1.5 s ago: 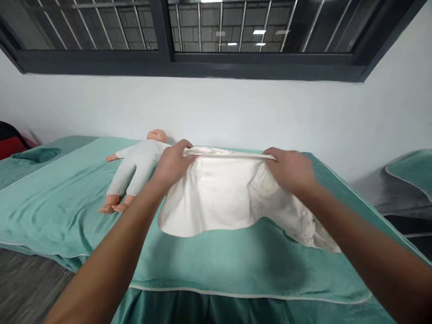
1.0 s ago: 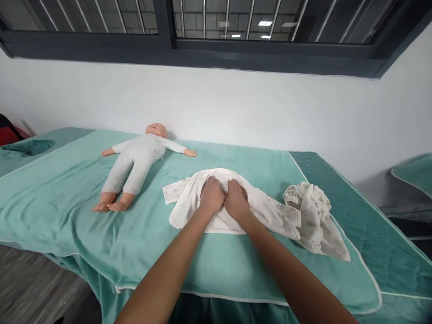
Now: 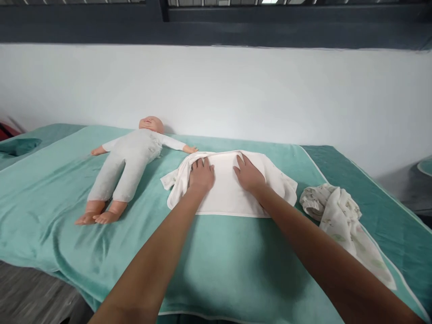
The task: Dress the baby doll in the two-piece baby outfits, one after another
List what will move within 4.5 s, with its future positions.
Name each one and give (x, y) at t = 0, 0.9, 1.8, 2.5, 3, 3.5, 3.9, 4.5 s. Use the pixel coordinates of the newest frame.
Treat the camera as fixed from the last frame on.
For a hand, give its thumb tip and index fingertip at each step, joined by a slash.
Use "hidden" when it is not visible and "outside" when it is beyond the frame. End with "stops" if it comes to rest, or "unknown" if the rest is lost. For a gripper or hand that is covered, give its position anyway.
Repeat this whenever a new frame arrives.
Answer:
left hand: (212, 166)/(206, 158) (212, 164)/(206, 158) (177, 178)/(169, 169) (161, 170)/(160, 166) (159, 173)/(160, 169) (166, 175)/(168, 171) (179, 184)/(175, 184) (210, 202)/(214, 189)
right hand: (236, 167)/(238, 156) (236, 166)/(239, 159) (221, 170)/(221, 163) (208, 170)/(216, 161) (228, 169)/(239, 162) (227, 179)/(235, 169) (214, 178)/(218, 168) (208, 169)/(206, 161)

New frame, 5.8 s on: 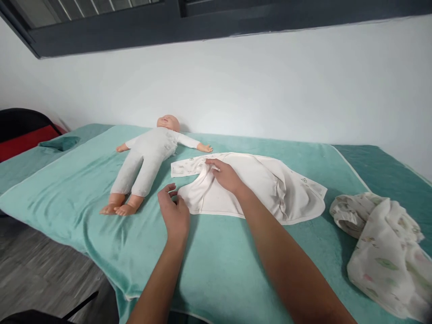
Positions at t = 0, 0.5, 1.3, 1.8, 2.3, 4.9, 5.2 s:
baby doll with white cloth body: (153, 148) (153, 148) (153, 148) (153, 148) (155, 145) (240, 175) (237, 175)
white printed baby shirt: (243, 186) (241, 186) (237, 184) (233, 186) stops
left hand: (182, 190)/(178, 186) (173, 196)/(171, 190) (203, 203)/(210, 202) (178, 186)/(186, 180) (132, 148)/(140, 150) (215, 177)/(217, 175) (212, 170)/(215, 166)
right hand: (214, 169)/(205, 162) (206, 174)/(201, 169) (242, 174)/(252, 165) (230, 164)/(237, 151) (167, 123)/(185, 120) unknown

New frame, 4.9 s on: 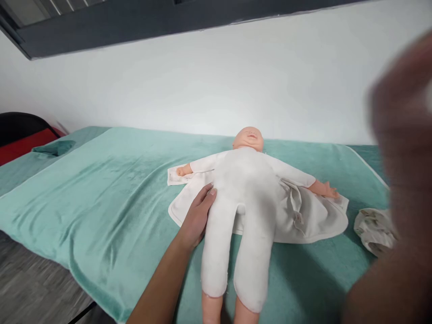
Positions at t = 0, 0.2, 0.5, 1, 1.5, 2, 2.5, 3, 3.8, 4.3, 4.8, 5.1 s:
baby doll with white cloth body: (244, 184) (241, 184) (241, 192) (243, 186) (249, 189) (265, 198) (264, 199) (259, 195) (244, 185) (242, 190) (239, 186) (239, 186)
white printed baby shirt: (287, 212) (287, 212) (287, 212) (201, 207) (210, 201) (217, 201) (217, 202) (216, 200) (205, 202) (216, 204) (216, 192) (216, 193)
left hand: (216, 188)/(218, 184) (212, 179)/(216, 175) (211, 172)/(216, 166) (209, 175)/(214, 172) (202, 169)/(202, 172) (188, 166)/(189, 166) (206, 168)/(208, 170) (202, 167)/(201, 167) (210, 158)/(209, 161) (241, 158)/(237, 163) (177, 178)/(173, 168) (171, 187)/(178, 175)

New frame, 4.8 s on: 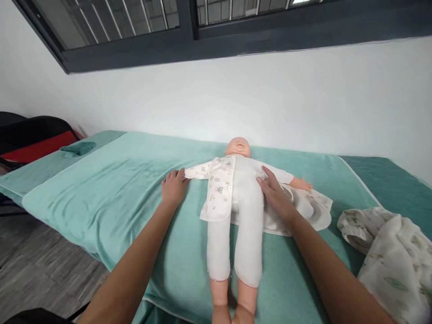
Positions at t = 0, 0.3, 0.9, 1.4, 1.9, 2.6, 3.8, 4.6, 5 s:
baby doll with white cloth body: (240, 184) (239, 185) (240, 188) (240, 188) (240, 188) (239, 190) (230, 174) (234, 189) (233, 190)
white printed baby shirt: (220, 189) (219, 187) (220, 189) (222, 189) (228, 181) (269, 208) (278, 197) (245, 189) (244, 181)
left hand: (186, 178)/(182, 169) (181, 185)/(187, 175) (206, 221)/(208, 218) (203, 222)/(207, 218) (220, 207)/(228, 195) (269, 168)/(270, 163) (261, 176)/(261, 174) (264, 168)/(264, 156) (241, 155)/(243, 154)
right hand: (256, 176)/(261, 166) (257, 177)/(261, 167) (234, 157)/(237, 151) (240, 156)/(235, 149) (269, 166)/(262, 158) (315, 169)/(314, 169) (327, 156)/(317, 167) (241, 197)/(236, 179) (244, 206)/(243, 196)

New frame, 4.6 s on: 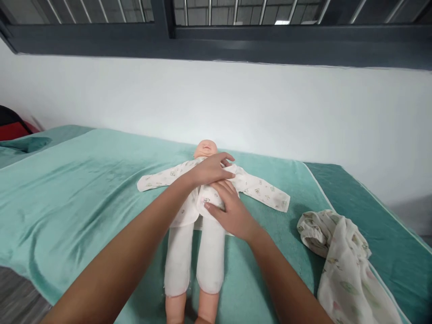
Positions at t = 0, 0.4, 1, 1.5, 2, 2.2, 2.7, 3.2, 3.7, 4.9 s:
baby doll with white cloth body: (203, 193) (201, 194) (201, 194) (201, 194) (201, 194) (201, 194) (201, 194) (204, 188) (210, 175) (211, 177)
white printed baby shirt: (213, 193) (214, 185) (205, 192) (202, 193) (203, 193) (203, 192) (206, 192) (208, 183) (214, 171) (211, 173)
left hand: (232, 173)/(235, 161) (213, 159)/(216, 158) (194, 160)/(195, 158) (203, 167)/(204, 169) (213, 159)/(208, 163) (207, 156)/(205, 159) (179, 178)/(180, 185) (190, 179)/(195, 174) (199, 171)/(202, 159) (173, 177)/(171, 166)
right hand: (207, 202)/(203, 184) (210, 211)/(210, 201) (214, 197)/(211, 197) (207, 197)/(204, 180) (208, 198)/(205, 182) (208, 199)/(203, 185) (239, 180)/(238, 192) (227, 181)/(230, 194) (233, 175)/(234, 180) (218, 197)/(220, 182)

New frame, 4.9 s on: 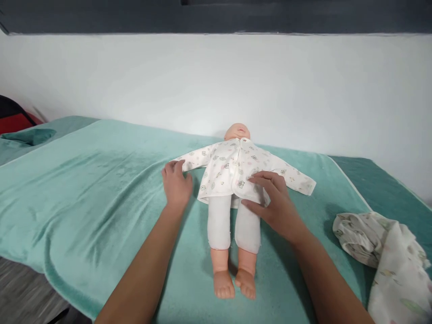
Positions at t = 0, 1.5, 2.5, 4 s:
white printed baby shirt: (234, 170) (237, 165) (253, 170) (253, 170)
white printed baby pants: (390, 259) (390, 259) (390, 259) (209, 201)
left hand: (188, 173)/(185, 161) (224, 193)/(229, 178) (198, 184)/(199, 177) unknown
right hand: (246, 198)/(248, 181) (252, 191)/(252, 193) (317, 229)/(315, 217) unknown

